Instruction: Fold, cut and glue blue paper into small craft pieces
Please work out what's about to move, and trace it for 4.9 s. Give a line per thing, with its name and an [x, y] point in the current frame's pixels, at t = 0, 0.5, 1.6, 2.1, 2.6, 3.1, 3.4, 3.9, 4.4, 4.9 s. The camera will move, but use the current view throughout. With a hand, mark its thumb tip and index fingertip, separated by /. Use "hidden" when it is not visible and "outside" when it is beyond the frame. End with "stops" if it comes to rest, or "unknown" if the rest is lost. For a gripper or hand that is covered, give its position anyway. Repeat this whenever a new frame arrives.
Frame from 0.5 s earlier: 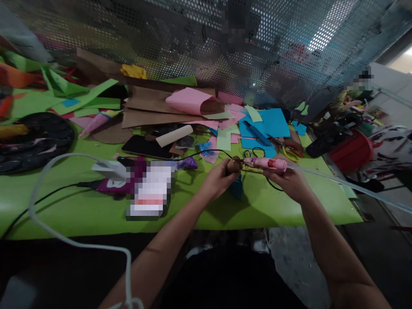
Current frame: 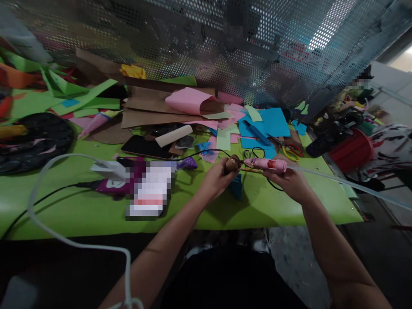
pink hot glue gun: [269, 164] [270, 165] [268, 164] [270, 166] [298, 158] [303, 171] [305, 176] [309, 174] stops
brown rolled paper cone: [232, 165] hidden [230, 163] [230, 163] [228, 161] [227, 160] [226, 159] [222, 159] [233, 168] [222, 159]
small folded blue paper piece: [236, 188] [236, 188] [236, 188] [236, 188] [236, 188] [236, 188] [236, 188] [237, 183] [246, 177] [244, 170]
right hand: [263, 171]/[264, 170] [263, 171]/[266, 172] [262, 171]/[265, 172] [263, 171]/[265, 171] [291, 162]/[285, 167] unknown

